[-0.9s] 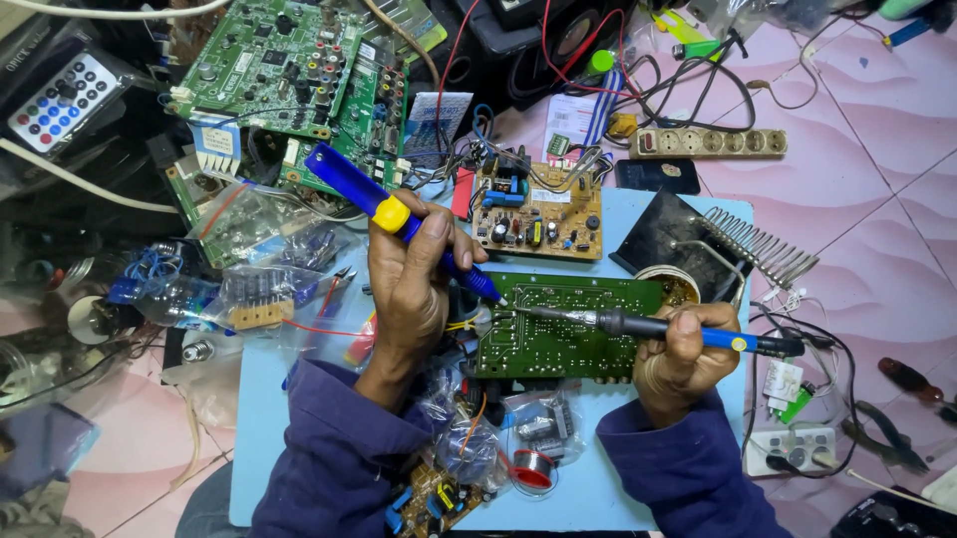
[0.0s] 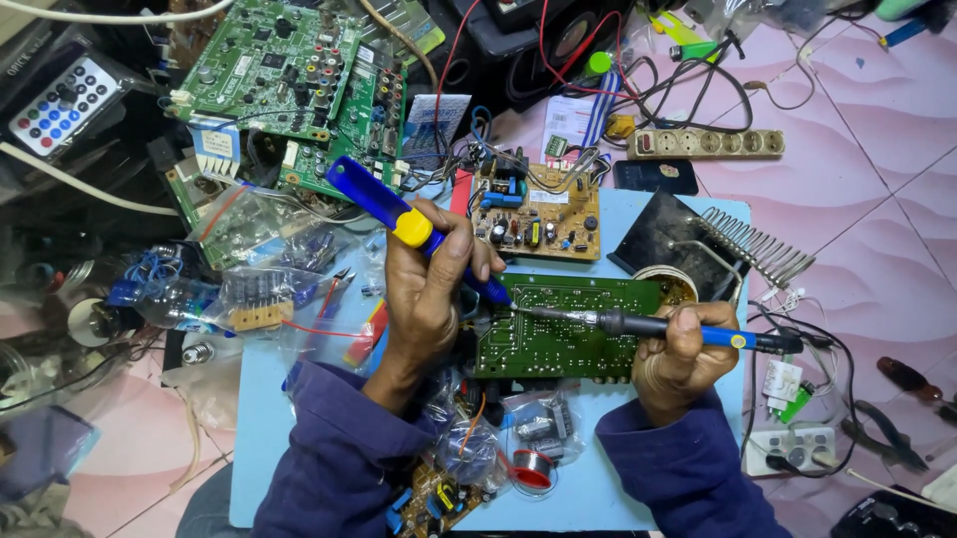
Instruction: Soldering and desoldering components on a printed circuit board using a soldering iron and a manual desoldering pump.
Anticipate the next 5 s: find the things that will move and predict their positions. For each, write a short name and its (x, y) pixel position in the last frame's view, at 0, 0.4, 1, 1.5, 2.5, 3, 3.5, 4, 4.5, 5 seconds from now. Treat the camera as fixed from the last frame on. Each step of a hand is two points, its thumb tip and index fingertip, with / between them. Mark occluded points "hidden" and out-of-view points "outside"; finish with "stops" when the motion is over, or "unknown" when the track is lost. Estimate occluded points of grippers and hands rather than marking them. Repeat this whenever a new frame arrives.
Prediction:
blue and yellow desoldering pump: (425, 236) (494, 325) (377, 214) (338, 234) (325, 199) (325, 196) (338, 199) (407, 217) (409, 217) (397, 215)
left hand: (460, 237)/(444, 224) (545, 325)/(518, 309) (385, 192)/(376, 187) (249, 202)/(354, 255) (348, 178)/(334, 175) (352, 178)/(328, 167) (375, 182)/(346, 168) (442, 212)/(420, 196) (444, 207)/(426, 200) (432, 199)/(414, 193)

